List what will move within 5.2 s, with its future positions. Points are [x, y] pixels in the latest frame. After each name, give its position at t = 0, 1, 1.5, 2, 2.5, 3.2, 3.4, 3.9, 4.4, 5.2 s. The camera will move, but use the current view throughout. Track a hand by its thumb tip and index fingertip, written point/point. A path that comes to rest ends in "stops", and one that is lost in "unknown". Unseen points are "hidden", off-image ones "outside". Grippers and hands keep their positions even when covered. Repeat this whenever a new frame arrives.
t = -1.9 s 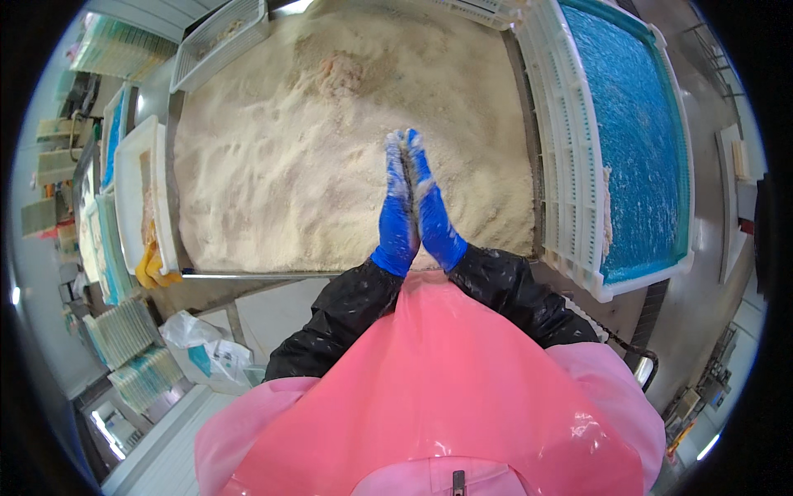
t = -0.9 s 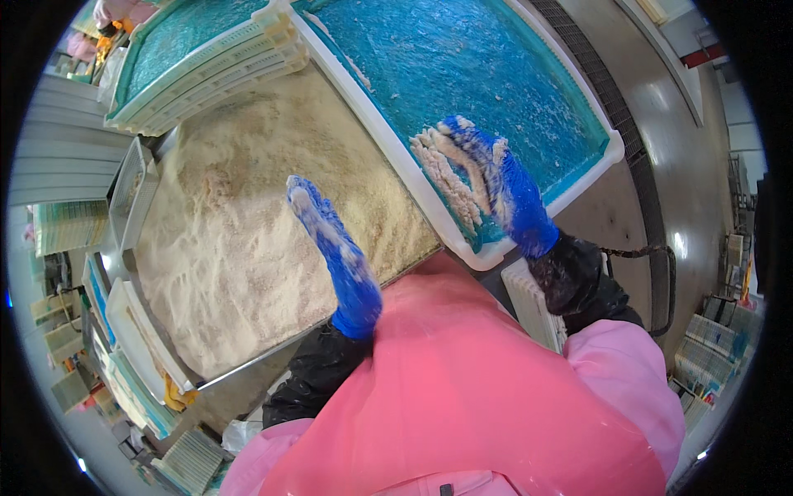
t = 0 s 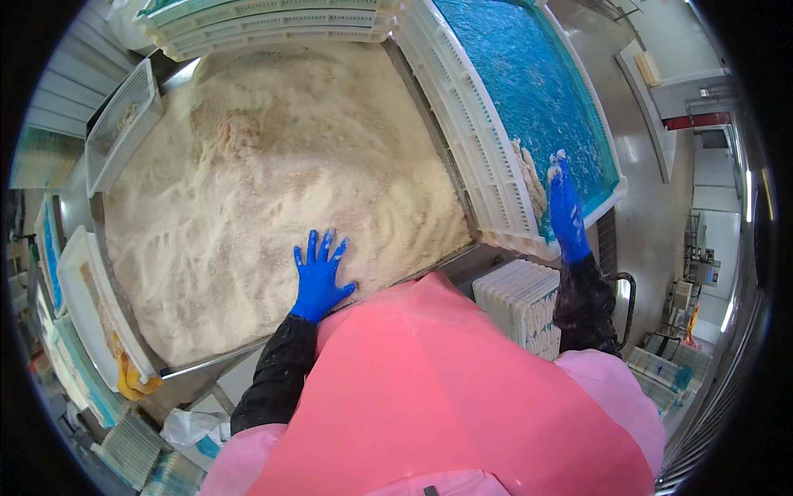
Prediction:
pile of raw chicken strips: [238, 133] [238, 133] [238, 133] [248, 156] [226, 232] stops
breaded chicken strip: hidden hidden hidden hidden hidden hidden [211, 207] [280, 213] [289, 221] [303, 232]
left hand: [355, 285]/[346, 241] [286, 256]/[278, 244] [230, 166]/[207, 153] [239, 128]/[242, 120] [195, 238]/[181, 222] [309, 267]/[304, 256] [309, 265]/[305, 253] [310, 264]/[307, 254] [310, 266]/[307, 255] [235, 207]/[235, 205]
right hand: [559, 181]/[556, 165] [288, 179]/[280, 167] [269, 104]/[268, 81] [261, 126]/[249, 138] [280, 206]/[270, 188] [214, 218]/[210, 220] [218, 220]/[214, 214] [281, 210]/[270, 215] [288, 221]/[283, 209] [287, 206]/[284, 205]

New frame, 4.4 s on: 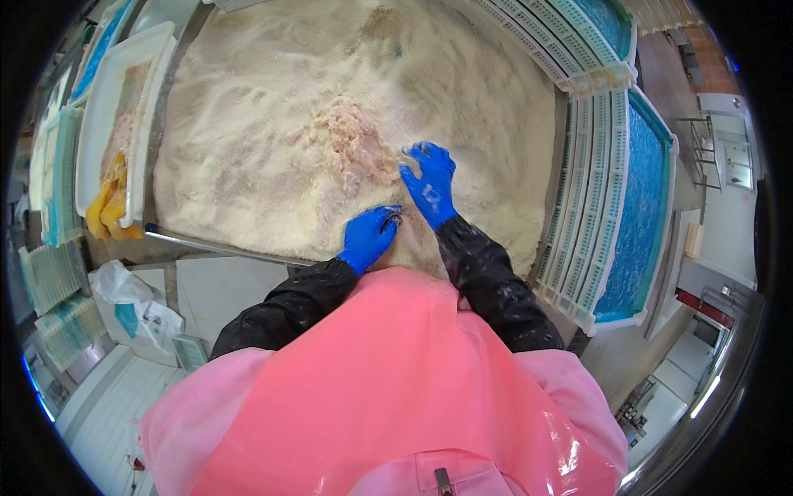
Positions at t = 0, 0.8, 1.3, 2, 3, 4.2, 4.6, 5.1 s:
breaded chicken strip: [419, 171] [423, 190] [488, 187] hidden [593, 218] [628, 171] hidden hidden
left hand: [395, 221]/[398, 210] [367, 119]/[365, 117] [410, 187]/[416, 164] [417, 188]/[430, 194] [418, 186]/[427, 201] [416, 176]/[425, 190] [421, 199]/[423, 203] [403, 207]/[408, 203]
right hand: [406, 168]/[410, 155] [425, 158]/[421, 154] [448, 223]/[442, 216] [459, 204]/[481, 184] [599, 228]/[580, 217] [631, 156]/[631, 147] [457, 142]/[457, 120] [372, 120]/[374, 121]

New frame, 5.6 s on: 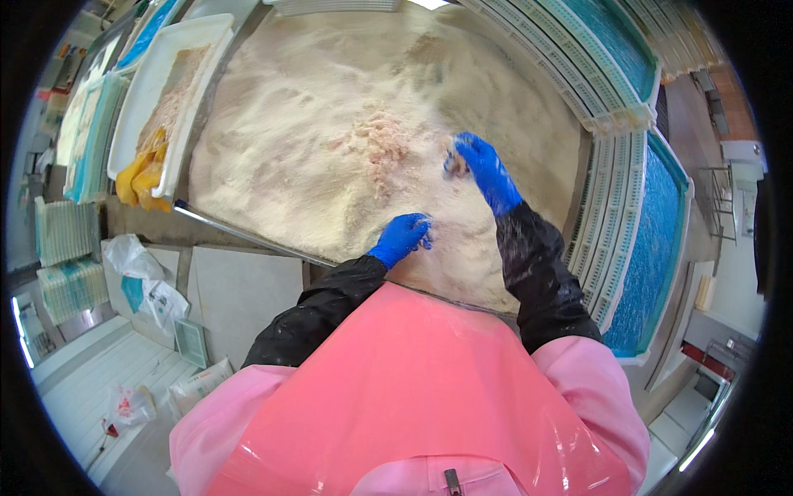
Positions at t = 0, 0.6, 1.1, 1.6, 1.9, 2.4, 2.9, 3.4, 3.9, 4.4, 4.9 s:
breaded chicken strip: [456, 164] [446, 184] [469, 204] [496, 229] [637, 291] [666, 190] [632, 172] hidden hidden hidden hidden
breaded chicken strip: hidden hidden hidden hidden hidden hidden hidden hidden [384, 121] [426, 129] [461, 218]
left hand: [428, 223]/[433, 224] [443, 177]/[451, 169] [446, 204]/[466, 208] [435, 203]/[453, 219] [427, 195]/[443, 214] [421, 194]/[433, 211] [424, 196]/[438, 214] [437, 220]/[443, 227] [436, 234]/[438, 235] [433, 233]/[437, 233] [428, 228]/[433, 222]
right hand: [456, 148]/[449, 152] [457, 203]/[467, 184] [448, 218]/[457, 196] [518, 241]/[504, 237] [642, 302]/[638, 292] [671, 201]/[665, 202] [653, 157]/[649, 153] [448, 171]/[449, 148] [380, 112]/[377, 106] [444, 116]/[434, 119] [470, 255]/[472, 246]

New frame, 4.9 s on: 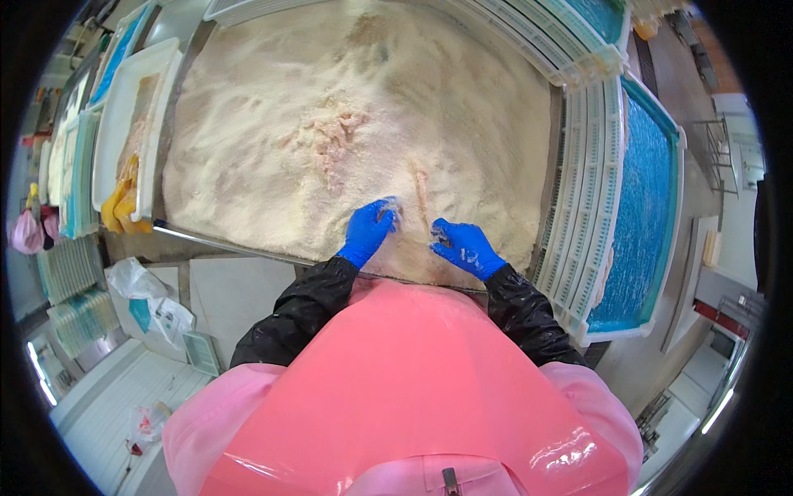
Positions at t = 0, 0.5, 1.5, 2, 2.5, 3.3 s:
breaded chicken strip: [423, 196] [430, 215] [424, 218] [425, 199] [552, 206] [622, 135]
left hand: [391, 211]/[396, 203] [420, 216]/[431, 210] [398, 186]/[414, 180] [412, 181]/[438, 178] [402, 186]/[421, 198] [397, 179]/[415, 195]
right hand: [437, 234]/[438, 224] [418, 171]/[423, 161] [437, 193]/[447, 170] [425, 202]/[431, 182] [571, 213]/[549, 208] [632, 102]/[628, 101]

